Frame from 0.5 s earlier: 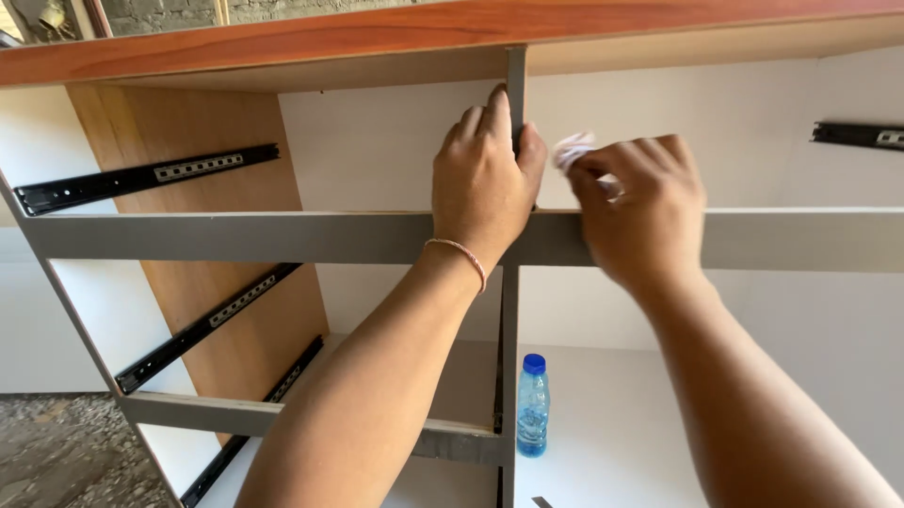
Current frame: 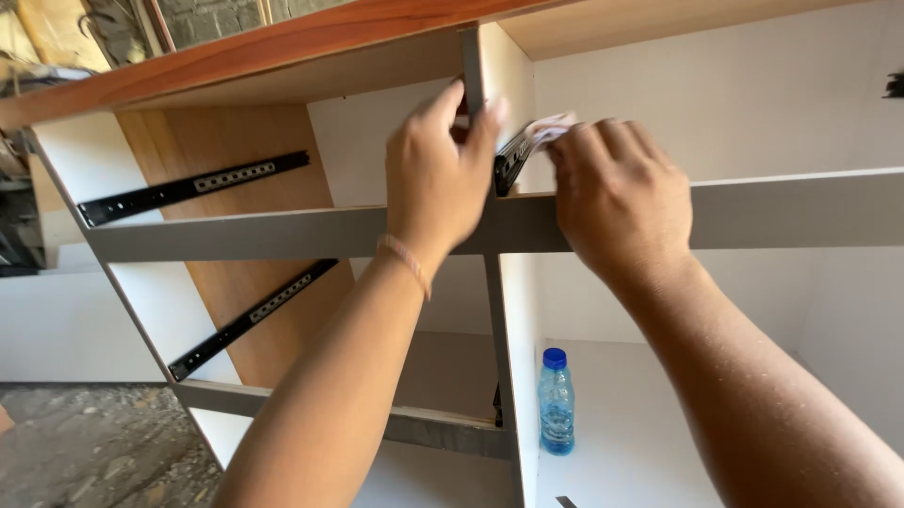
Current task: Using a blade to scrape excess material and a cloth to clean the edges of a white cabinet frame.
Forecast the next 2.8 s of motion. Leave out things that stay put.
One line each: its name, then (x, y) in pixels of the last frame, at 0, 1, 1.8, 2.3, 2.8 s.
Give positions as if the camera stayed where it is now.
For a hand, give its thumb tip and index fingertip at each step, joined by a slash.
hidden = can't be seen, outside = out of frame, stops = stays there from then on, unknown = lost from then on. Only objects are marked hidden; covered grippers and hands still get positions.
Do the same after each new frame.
small white cloth: (544, 134) (586, 130) (606, 133) (619, 415) (628, 459)
left hand: (488, 101)/(460, 126) (484, 133)/(464, 112) (501, 143)/(474, 122) unknown
right hand: (559, 141)/(581, 157) (591, 145)/(603, 144) (606, 150)/(628, 164) (619, 417)/(623, 412) (595, 486)/(598, 489)

